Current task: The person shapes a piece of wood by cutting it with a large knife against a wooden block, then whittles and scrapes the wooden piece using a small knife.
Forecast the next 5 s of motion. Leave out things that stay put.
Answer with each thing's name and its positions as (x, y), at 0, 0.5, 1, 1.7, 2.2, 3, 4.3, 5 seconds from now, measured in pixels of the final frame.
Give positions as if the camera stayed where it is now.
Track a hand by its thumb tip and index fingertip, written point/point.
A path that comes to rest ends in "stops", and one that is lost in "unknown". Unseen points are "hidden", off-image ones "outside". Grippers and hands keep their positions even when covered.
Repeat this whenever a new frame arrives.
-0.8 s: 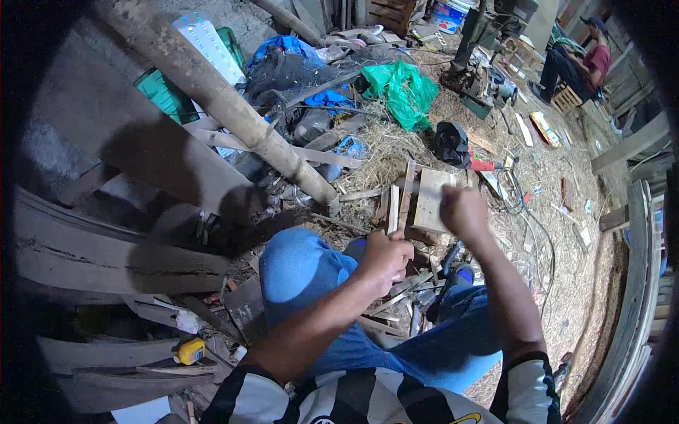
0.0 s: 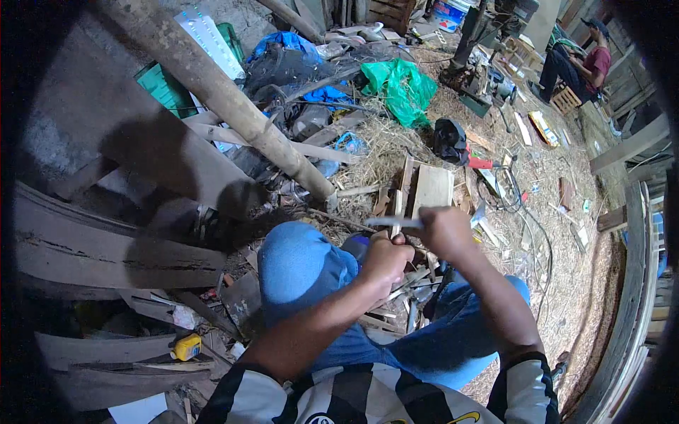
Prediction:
small knife: (401, 223) (399, 220) (385, 229) (430, 192) (385, 241) (385, 236) (425, 188) (384, 240)
thin pale wooden stick: (397, 216) (404, 215) (396, 220) (390, 226) (396, 224) (401, 224) (405, 242) (401, 234)
left hand: (412, 255)/(398, 244) (417, 250)/(405, 239) (411, 261)/(398, 248) (402, 267)/(385, 255) (416, 268)/(397, 259) (418, 268)/(405, 255) (423, 283)/(406, 274) (421, 273)/(404, 264)
right hand: (413, 227)/(427, 223) (423, 221)/(423, 218) (407, 233)/(413, 229) (443, 208)/(445, 204) (412, 237)/(415, 232) (412, 239)/(418, 236) (451, 204)/(449, 205) (413, 244)/(418, 239)

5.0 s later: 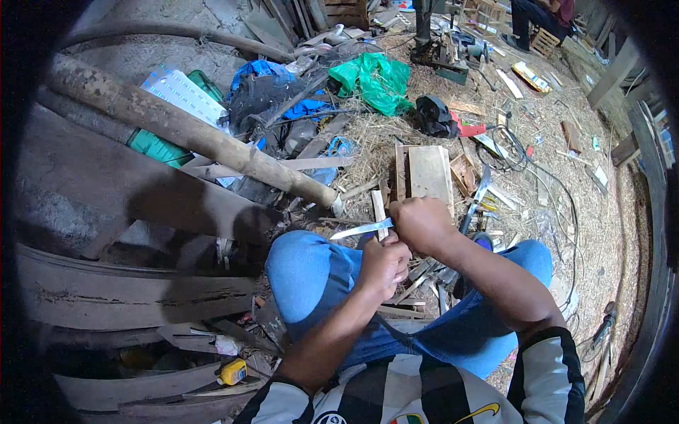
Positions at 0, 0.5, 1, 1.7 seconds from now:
small knife: (370, 228) (384, 209) (398, 187) (372, 227)
thin pale wooden stick: (380, 218) (371, 231) (383, 231) (382, 223)
left hand: (410, 252)/(390, 247) (399, 259)/(381, 250) (410, 267)/(391, 261) (408, 257)/(390, 249)
right hand: (399, 226)/(404, 219) (417, 212)/(413, 208) (428, 197)/(429, 196) (403, 223)/(406, 223)

